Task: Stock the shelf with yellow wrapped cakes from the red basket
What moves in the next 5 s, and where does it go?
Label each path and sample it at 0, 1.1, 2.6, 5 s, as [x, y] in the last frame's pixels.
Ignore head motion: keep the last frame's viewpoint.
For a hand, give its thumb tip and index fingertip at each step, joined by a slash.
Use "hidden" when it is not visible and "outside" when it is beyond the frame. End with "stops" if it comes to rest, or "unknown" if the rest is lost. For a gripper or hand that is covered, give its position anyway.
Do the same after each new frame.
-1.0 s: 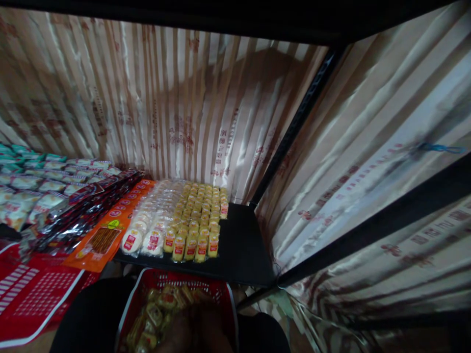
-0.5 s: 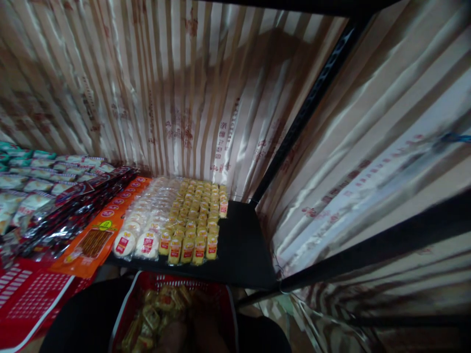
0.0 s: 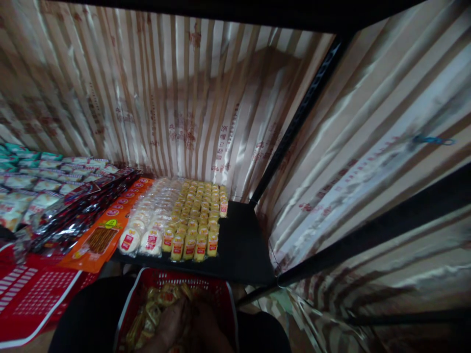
yellow wrapped cake: hidden [217, 288] [237, 272] [223, 213]
left hand: [186, 310]/[190, 311] [201, 303]/[206, 286] [229, 264]/[230, 271] [241, 211]/[240, 211]
right hand: [185, 305]/[181, 307] [223, 288]/[223, 281] [248, 277]/[244, 273] [226, 222]/[224, 215]

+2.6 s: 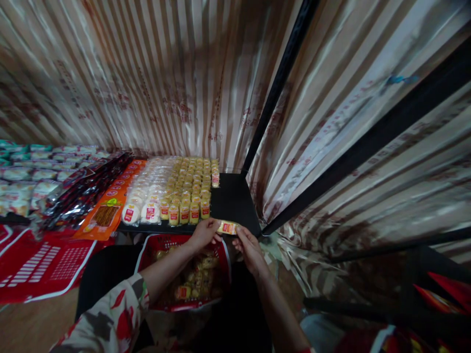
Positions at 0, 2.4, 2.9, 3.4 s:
yellow wrapped cake: [228, 227] [216, 183] stops
left hand: [220, 221]/[222, 227] [231, 179]/[231, 179] unknown
right hand: [235, 228]/[234, 227] [219, 190]/[217, 185] unknown

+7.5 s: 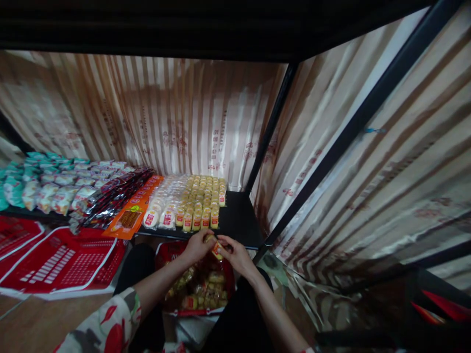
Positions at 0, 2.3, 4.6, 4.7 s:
yellow wrapped cake: [215, 247] [223, 202] stops
left hand: [213, 240]/[214, 235] [241, 215]/[239, 207] [193, 273]/[196, 264] [195, 275]/[198, 267]
right hand: [218, 249]/[216, 238] [228, 215]/[226, 209] [202, 265]/[201, 269] unknown

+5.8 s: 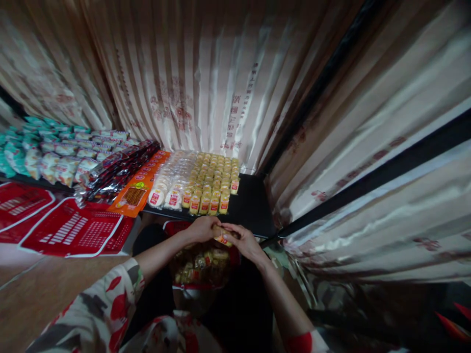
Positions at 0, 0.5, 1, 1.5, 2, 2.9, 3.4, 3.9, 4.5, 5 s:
yellow wrapped cake: [223, 236] [242, 215] [237, 195] [235, 191] stops
yellow wrapped cake: hidden hidden hidden hidden hidden hidden hidden hidden [222, 235] [237, 214]
left hand: [221, 232]/[222, 228] [243, 211]/[245, 203] [246, 205]/[239, 198] unknown
right hand: [224, 235]/[222, 225] [243, 216]/[241, 210] [239, 194]/[239, 191] [236, 192]/[237, 187] [235, 195]/[237, 189] [209, 240]/[205, 241] unknown

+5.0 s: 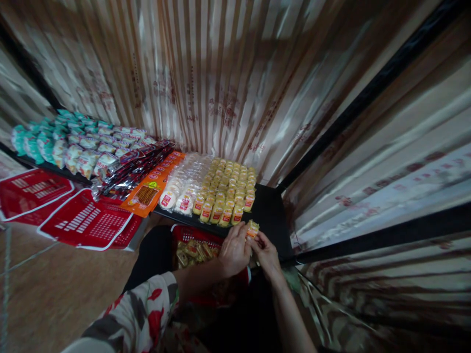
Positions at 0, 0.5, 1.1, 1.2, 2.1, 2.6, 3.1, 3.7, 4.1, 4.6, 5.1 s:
yellow wrapped cake: [252, 230] [251, 219] [251, 209] [251, 208] [248, 207] stops
left hand: [248, 241]/[250, 226] [252, 235]/[251, 222] [255, 230]/[252, 219] [256, 229]/[252, 218] unknown
right hand: [248, 238]/[249, 231] [249, 224]/[250, 219] [251, 214]/[253, 208] [251, 213]/[253, 207] [250, 213]/[251, 207] [250, 214]/[252, 210] [251, 216]/[251, 211] [254, 212]/[256, 211] [261, 212]/[262, 211] [193, 225]/[191, 220] [186, 221]/[183, 212]

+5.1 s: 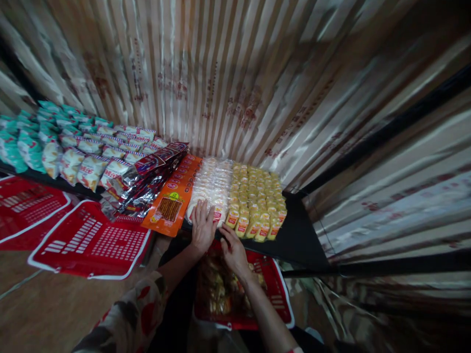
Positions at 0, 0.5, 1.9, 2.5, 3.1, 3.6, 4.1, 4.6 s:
left hand: [215, 221]/[214, 207] [216, 219]/[217, 207] [240, 235]/[242, 220] [244, 233]/[242, 222] [244, 234]/[243, 220] [245, 233]/[244, 217] [244, 232]/[243, 216] [244, 229]/[243, 214]
right hand: [222, 240]/[217, 229] [221, 238]/[216, 228] [257, 237]/[252, 228] [260, 238]/[254, 230] [244, 199]/[237, 198] [245, 194]/[238, 191] [241, 187]/[236, 185] [241, 182]/[236, 180]

